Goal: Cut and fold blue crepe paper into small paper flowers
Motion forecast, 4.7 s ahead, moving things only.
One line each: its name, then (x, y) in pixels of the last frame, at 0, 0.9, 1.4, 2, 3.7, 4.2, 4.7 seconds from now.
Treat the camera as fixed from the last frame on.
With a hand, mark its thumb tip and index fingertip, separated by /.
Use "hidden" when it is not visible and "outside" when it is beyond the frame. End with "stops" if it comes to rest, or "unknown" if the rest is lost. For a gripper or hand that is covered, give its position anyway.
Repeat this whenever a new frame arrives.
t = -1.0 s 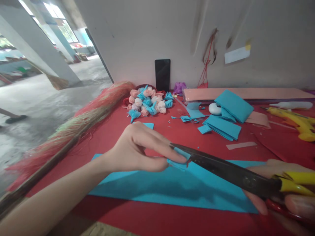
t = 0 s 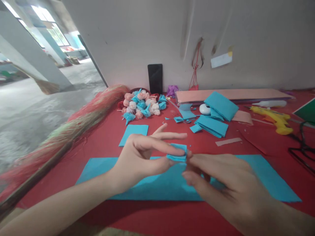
small folded blue crepe paper: (178, 154) (189, 178) (192, 177) (193, 173) (195, 180) (193, 176) (192, 173)
left hand: (178, 161)/(189, 158) (183, 186)/(205, 181) (183, 169)/(192, 180) (180, 168)/(188, 177) (184, 184)/(188, 191) unknown
right hand: (187, 166)/(190, 178) (201, 168)/(206, 195) (200, 170)/(194, 183) (200, 172)/(197, 187) unknown

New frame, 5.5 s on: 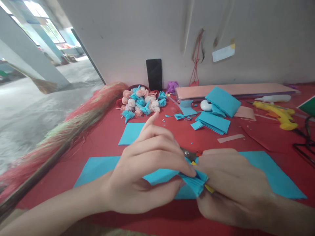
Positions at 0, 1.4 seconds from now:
small folded blue crepe paper: (196, 181) (191, 178)
left hand: (180, 170)/(195, 177) (175, 174)/(201, 187)

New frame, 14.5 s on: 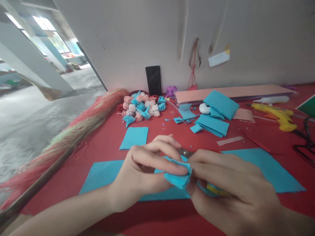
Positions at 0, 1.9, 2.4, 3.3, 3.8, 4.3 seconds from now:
small folded blue crepe paper: (179, 174) hidden hidden (184, 175) (184, 165) (184, 161)

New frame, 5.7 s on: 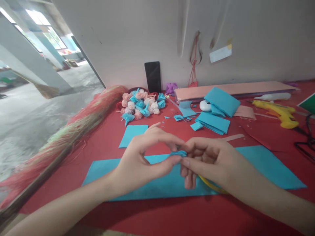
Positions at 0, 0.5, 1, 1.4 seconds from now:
small folded blue crepe paper: (179, 155) (177, 147) (170, 150) (142, 152)
long blue crepe paper strip: (177, 176) (177, 176) (177, 176) (156, 194)
left hand: (180, 161)/(185, 147) (175, 150)/(176, 145) (139, 163)/(143, 158) (133, 167)/(137, 167)
right hand: (177, 161)/(183, 164) (175, 152)/(176, 150) (171, 149)/(171, 150) (141, 151)/(143, 152)

